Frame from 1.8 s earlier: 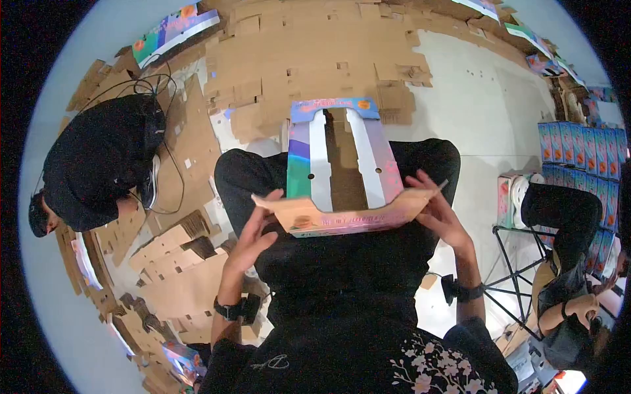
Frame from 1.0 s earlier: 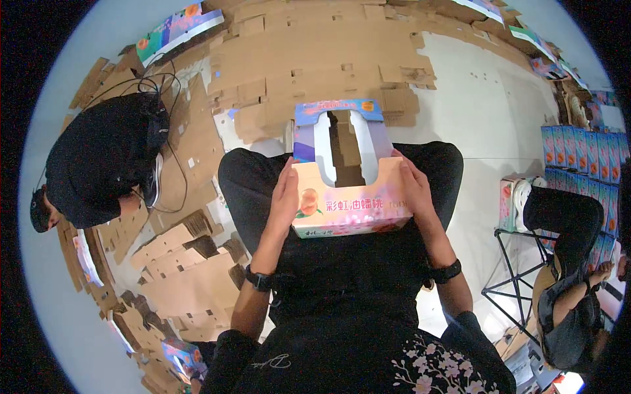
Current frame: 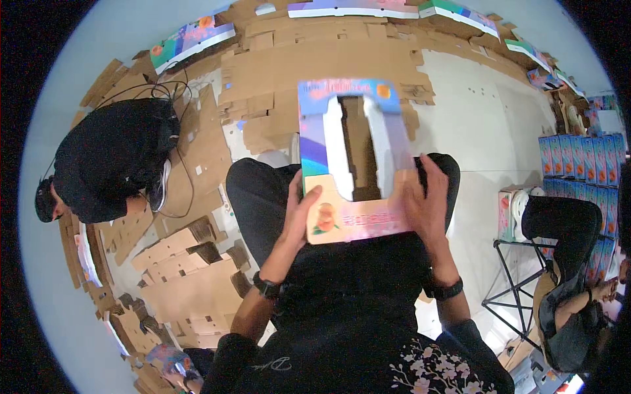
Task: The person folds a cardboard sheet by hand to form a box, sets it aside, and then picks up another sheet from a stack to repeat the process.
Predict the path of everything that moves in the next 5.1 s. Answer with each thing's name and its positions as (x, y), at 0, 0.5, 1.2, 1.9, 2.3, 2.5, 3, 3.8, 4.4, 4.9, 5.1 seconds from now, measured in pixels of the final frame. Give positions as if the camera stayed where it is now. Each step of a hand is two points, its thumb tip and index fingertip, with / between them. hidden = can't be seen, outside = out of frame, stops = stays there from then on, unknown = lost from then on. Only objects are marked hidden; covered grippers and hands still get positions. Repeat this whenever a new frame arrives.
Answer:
colorful peach-print cardboard box: (357, 161) (491, 155) (477, 209) stops
colorful peach-print cardboard box: (327, 87) (327, 87) (327, 87) (319, 83) (332, 95) (328, 141) (326, 180) (334, 198) (333, 195) (334, 189) (338, 190)
left hand: (318, 187)/(307, 173) (391, 212)/(395, 187) (274, 206)/(275, 201) (273, 201)/(275, 198) (310, 212)/(312, 189) (364, 225)/(361, 197) (321, 275)/(324, 259) (294, 270)/(283, 245) (251, 290)/(229, 268) (305, 256)/(272, 210) (294, 252)/(286, 223)
right hand: (412, 183)/(425, 156) (502, 191)/(504, 186) (447, 139)/(450, 135) (411, 94)/(413, 101) (383, 204)/(361, 199) (256, 251)/(261, 278) (384, 271)/(379, 263) (424, 284)/(432, 274) (418, 253)/(444, 211) (392, 241)/(410, 195) (401, 245)/(401, 215)

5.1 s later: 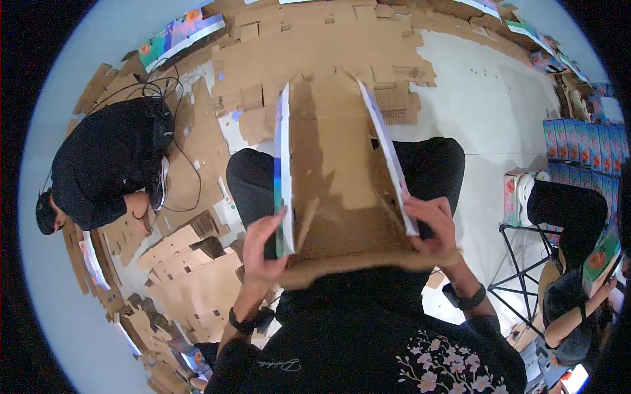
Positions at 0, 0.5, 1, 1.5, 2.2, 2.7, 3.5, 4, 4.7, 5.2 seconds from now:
colorful peach-print cardboard box: (337, 179) (345, 189) (345, 187) (347, 184) (345, 182) (327, 120) (365, 79) (340, 159) (329, 160) (334, 177)
left hand: (294, 246)/(284, 217) (295, 267)/(317, 235) (287, 251)/(292, 212) (287, 202)/(291, 192) (297, 202)/(292, 183) (257, 161)/(185, 115) (232, 80)/(264, 45) (284, 145)/(292, 133) (270, 216)/(245, 195) (291, 240)/(293, 223)
right hand: (405, 235)/(404, 205) (414, 271)/(389, 241) (405, 232)/(414, 202) (405, 202)/(401, 189) (391, 198)/(391, 187) (423, 225)/(432, 168) (385, 188)/(433, 110) (389, 161)/(387, 131) (395, 208)/(402, 183) (401, 234)/(396, 200)

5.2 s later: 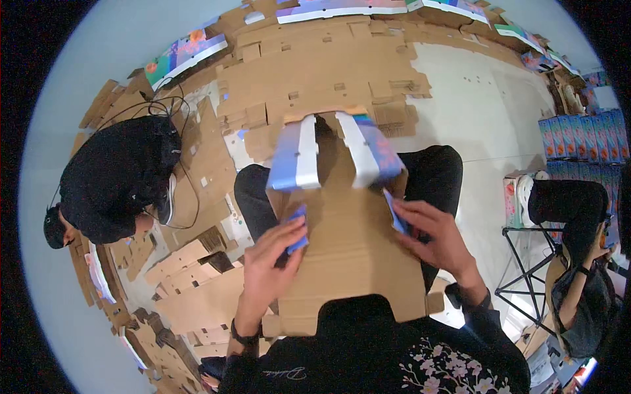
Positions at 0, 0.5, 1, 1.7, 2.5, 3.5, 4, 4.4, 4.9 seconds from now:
colorful peach-print cardboard box: (337, 187) (342, 183) (348, 178) (347, 174) (348, 171) (359, 116) (492, 169) (477, 194) (474, 188)
left hand: (299, 247)/(301, 230) (316, 242)/(277, 201) (305, 235)/(301, 203) (307, 183)/(299, 170) (308, 185)/(313, 179) (364, 190)/(334, 164) (389, 210)/(391, 196) (280, 209)/(282, 206) (277, 203)/(280, 199)
right hand: (402, 238)/(395, 205) (386, 237)/(399, 213) (406, 222)/(400, 198) (405, 176)/(409, 161) (403, 166)/(401, 165) (402, 179)/(427, 140) (505, 194)/(508, 194) (487, 199)/(494, 196) (393, 113)/(402, 106)

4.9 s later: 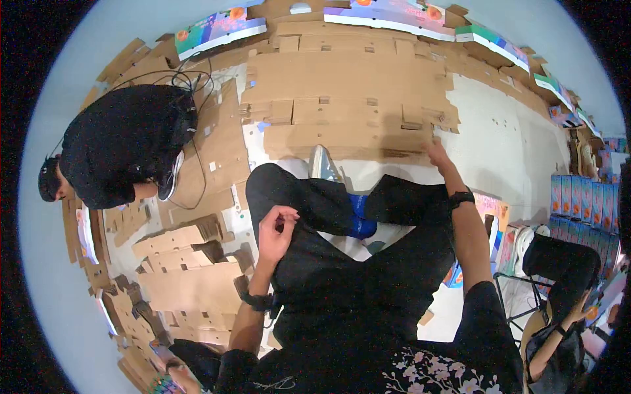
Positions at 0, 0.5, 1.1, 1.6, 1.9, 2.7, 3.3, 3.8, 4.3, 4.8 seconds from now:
colorful peach-print cardboard box: (348, 101) (348, 101) (352, 96) (360, 165) (328, 167) (362, 228) (360, 226) (363, 222) stops
left hand: (291, 214)/(294, 211) (290, 214)/(293, 211) (295, 215)/(297, 211) (370, 258)/(377, 230) (365, 243)/(371, 232) (281, 307)/(274, 285) (235, 275)/(238, 243) (313, 270)/(280, 216) (306, 293)/(337, 275) (310, 265)/(311, 235)
right hand: (420, 143)/(430, 137) (415, 141)/(428, 137) (438, 131)/(440, 130) (359, 276)/(346, 269) (315, 320)/(315, 319) (475, 293)/(484, 279) (458, 297)/(452, 274) (416, 282)/(451, 246) (410, 302)/(395, 270) (408, 269)/(415, 247)

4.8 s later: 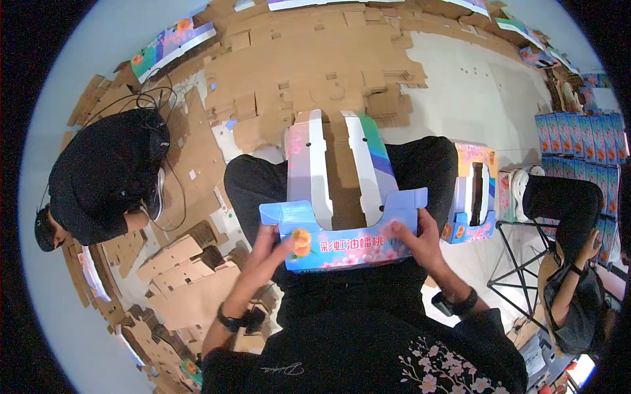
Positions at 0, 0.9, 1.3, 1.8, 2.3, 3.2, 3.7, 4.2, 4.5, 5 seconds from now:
colorful peach-print cardboard box: (342, 192) (342, 190) (342, 190) (342, 189) (343, 189) (327, 131) (368, 186) (320, 55) (347, 128) (338, 181)
left hand: (292, 242)/(287, 213) (287, 206)/(295, 202) (289, 208)/(287, 189) (290, 213)/(292, 196) (285, 199)/(291, 201) (269, 183)/(244, 139) (288, 210)/(304, 138) (107, 24)/(155, 18) (221, 103)/(258, 104) (310, 212)/(290, 166)
right hand: (395, 228)/(398, 204) (399, 197)/(395, 189) (399, 198)/(395, 189) (399, 198)/(396, 190) (399, 198)/(395, 188) (423, 200)/(420, 147) (446, 232)/(425, 217) (477, 84)/(473, 51) (466, 97)/(440, 101) (382, 203)/(389, 158)

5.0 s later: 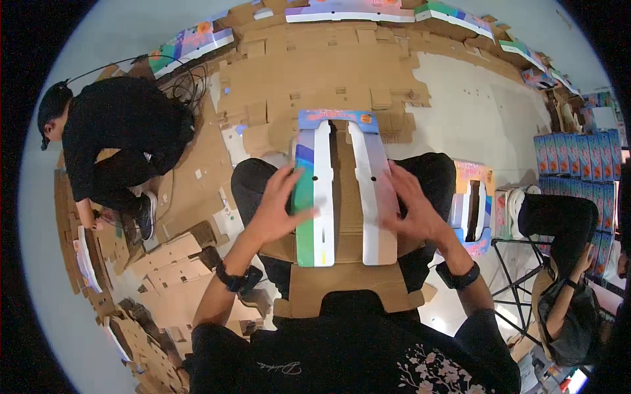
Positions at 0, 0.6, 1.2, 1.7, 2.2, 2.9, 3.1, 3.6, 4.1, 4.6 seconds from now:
colorful peach-print cardboard box: (343, 187) (345, 181) (348, 177) (344, 166) (346, 161) (342, 157) (342, 156) (342, 156) (397, 111) (496, 196)
left hand: (315, 214)/(299, 171) (313, 210)/(304, 175) (315, 258)/(295, 216) (318, 220)/(299, 188) (298, 228)/(299, 189) (296, 165)/(299, 157) (297, 166)/(300, 157) (310, 166)/(308, 162) (398, 193)/(351, 153) (295, 191)/(293, 179)
right hand: (384, 210)/(392, 169) (390, 203)/(393, 175) (393, 257)/(402, 217) (379, 219)/(385, 192) (394, 220)/(395, 184) (390, 171)/(388, 158) (389, 171)/(387, 157) (384, 166)/(388, 154) (404, 166)/(425, 140) (498, 214)/(502, 212)

